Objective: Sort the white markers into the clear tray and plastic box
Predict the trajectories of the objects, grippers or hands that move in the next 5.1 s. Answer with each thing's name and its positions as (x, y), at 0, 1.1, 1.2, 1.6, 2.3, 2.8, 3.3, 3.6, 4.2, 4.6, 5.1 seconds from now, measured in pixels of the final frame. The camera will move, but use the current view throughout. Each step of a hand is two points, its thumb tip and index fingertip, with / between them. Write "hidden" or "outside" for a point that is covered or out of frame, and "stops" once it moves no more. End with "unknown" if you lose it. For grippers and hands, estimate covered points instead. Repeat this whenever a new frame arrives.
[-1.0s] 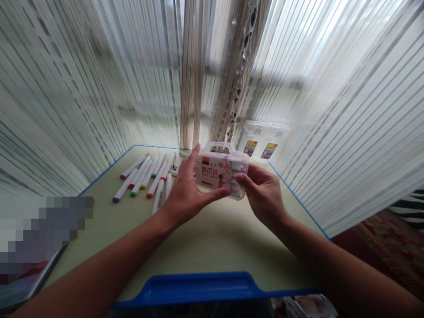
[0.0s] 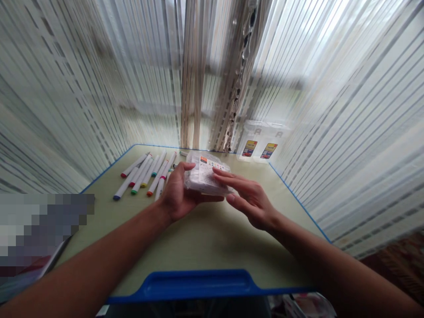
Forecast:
white marker case with handle: (207, 175) (218, 169) (218, 170) (220, 164) (222, 167) (230, 172) (232, 162) (222, 154) (249, 155) (264, 149) (264, 165)
left hand: (198, 165)/(213, 162) (216, 181)/(210, 165) (216, 183)/(211, 165) (209, 171)/(203, 161) (205, 166)/(201, 160) (215, 177)/(208, 161) (242, 188)/(217, 154) (233, 173)/(230, 164) (248, 158)/(238, 150) (252, 154)/(250, 146) (254, 166)/(253, 157)
right hand: (226, 198)/(214, 176) (229, 177)/(230, 165) (229, 177)/(229, 167) (235, 173)/(230, 168) (239, 163)/(233, 167) (241, 163)/(235, 167) (242, 164)/(233, 154) (241, 167)/(228, 156) (258, 157)/(253, 154) (278, 152)/(271, 148) (279, 167)/(273, 162)

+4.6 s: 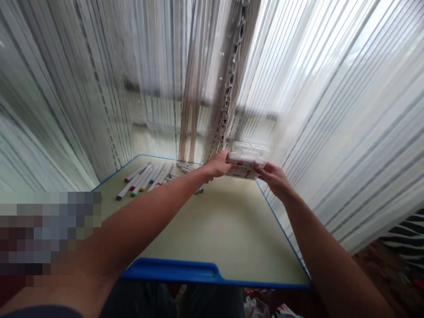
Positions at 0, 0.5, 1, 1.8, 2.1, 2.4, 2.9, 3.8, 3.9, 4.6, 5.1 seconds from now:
white marker case with handle: (244, 165) (249, 178) (248, 179) (248, 172) stops
clear plastic box with hinged lid: (240, 147) (240, 147) (240, 147) (240, 147) (240, 147) (240, 147) (237, 157) (223, 166) (210, 186) (211, 192) (210, 196)
left hand: (236, 169)/(234, 162) (239, 179)/(239, 172) (241, 188)/(237, 175) (147, 197)/(145, 201) (66, 212)/(78, 203) (70, 208)/(81, 198) (184, 175)/(188, 170) (199, 167)/(201, 167) (203, 180)/(211, 177) (217, 202)/(219, 187) (221, 195)/(217, 189)
right hand: (254, 168)/(252, 165) (258, 181)/(256, 177) (255, 188)/(256, 180) (257, 175)/(262, 169) (241, 170)/(247, 163) (244, 161)/(250, 155) (236, 155)/(237, 141) (221, 151)/(224, 139) (215, 163)/(217, 153) (223, 177)/(227, 164) (218, 182)/(219, 172)

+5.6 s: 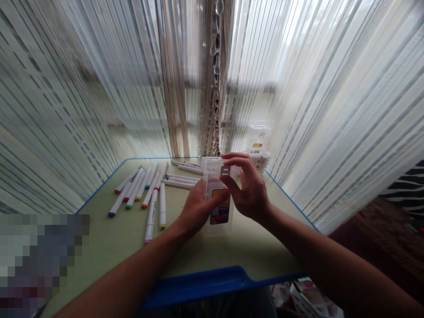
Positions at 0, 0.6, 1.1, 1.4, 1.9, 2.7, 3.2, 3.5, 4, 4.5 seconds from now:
clear plastic box with hinged lid: (218, 196) (219, 197) (219, 198) (216, 203) (218, 203) (226, 203) (231, 192) (218, 174) (207, 169) (195, 167)
left hand: (230, 192)/(223, 184) (230, 191)/(223, 186) (229, 192)/(225, 182) (222, 186)/(225, 177) (228, 189)/(225, 181) (237, 204)/(228, 191) (235, 203)/(223, 185) (209, 173)/(201, 170) (187, 163)/(190, 163) (178, 162)/(177, 152)
right hand: (225, 177)/(225, 167) (224, 178)/(229, 179) (233, 189)/(221, 187) (235, 199)/(218, 191) (230, 180)/(221, 163) (255, 148)/(234, 161) (243, 154)/(235, 160) (243, 159)/(241, 162) (225, 168)/(232, 173) (218, 180)/(223, 184)

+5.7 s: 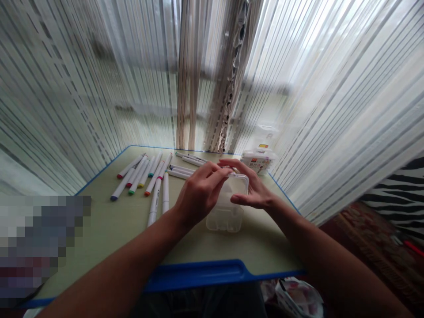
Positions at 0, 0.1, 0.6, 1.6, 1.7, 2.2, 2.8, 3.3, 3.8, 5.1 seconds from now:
white marker with teal ends: (180, 176) (180, 176) (180, 176) (180, 176) (180, 176) (180, 176) (180, 176) (180, 176) (180, 176) (193, 183)
left hand: (226, 178)/(233, 172) (228, 182)/(236, 176) (219, 176)/(227, 173) (204, 163)/(213, 169) (201, 162)/(208, 167) (203, 171)/(207, 174) (192, 143)/(192, 145) (188, 169)/(190, 171) (187, 170)/(190, 172) (198, 186)/(198, 187)
right hand: (231, 202)/(221, 165) (231, 204)/(220, 170) (226, 211)/(218, 162) (245, 165)/(224, 170) (244, 164)/(223, 171) (240, 165)/(223, 170) (241, 164)/(225, 169) (241, 165)/(227, 171) stops

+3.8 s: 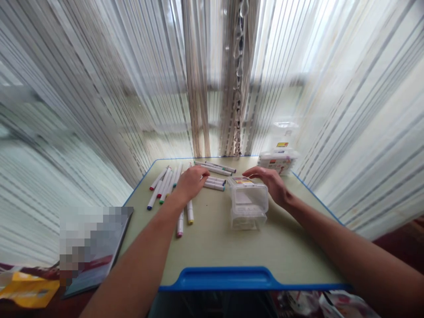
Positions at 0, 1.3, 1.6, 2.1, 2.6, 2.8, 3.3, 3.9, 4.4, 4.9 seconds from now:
white marker with teal ends: (211, 186) (212, 191) (213, 173) (211, 154) (238, 163) (240, 162) (237, 163) (237, 165) (233, 164) (232, 165)
left hand: (206, 176)/(209, 178) (217, 191)/(218, 191) (216, 173)/(217, 173) (203, 149)/(197, 148) (229, 165)/(224, 158) (226, 162)/(224, 157) (221, 156)/(222, 160) (228, 162)/(225, 161) (225, 161)/(221, 158) (228, 160)/(226, 157)
right hand: (258, 168)/(244, 176) (259, 168)/(247, 176) (260, 167)/(247, 174) (271, 158)/(255, 157) (264, 158)/(259, 158) (268, 154)/(262, 155) (264, 157)/(261, 156) (265, 156)/(261, 163) (258, 164)/(259, 164) (255, 165)/(251, 161)

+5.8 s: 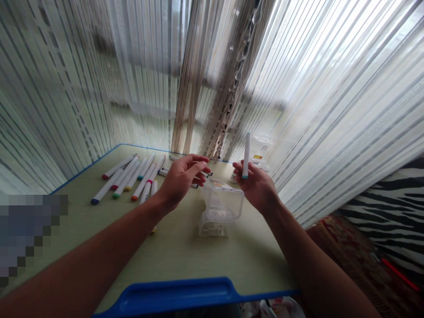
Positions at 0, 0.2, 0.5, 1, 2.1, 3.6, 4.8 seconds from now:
white marker with teal ends: (246, 156) (250, 155) (257, 143) (228, 157) (218, 167) stops
right hand: (247, 161)/(243, 163) (251, 159)/(246, 160) (244, 152)/(244, 153) (228, 158)/(225, 156) (236, 166)/(234, 168) (235, 169)/(233, 167) (242, 163)/(234, 165)

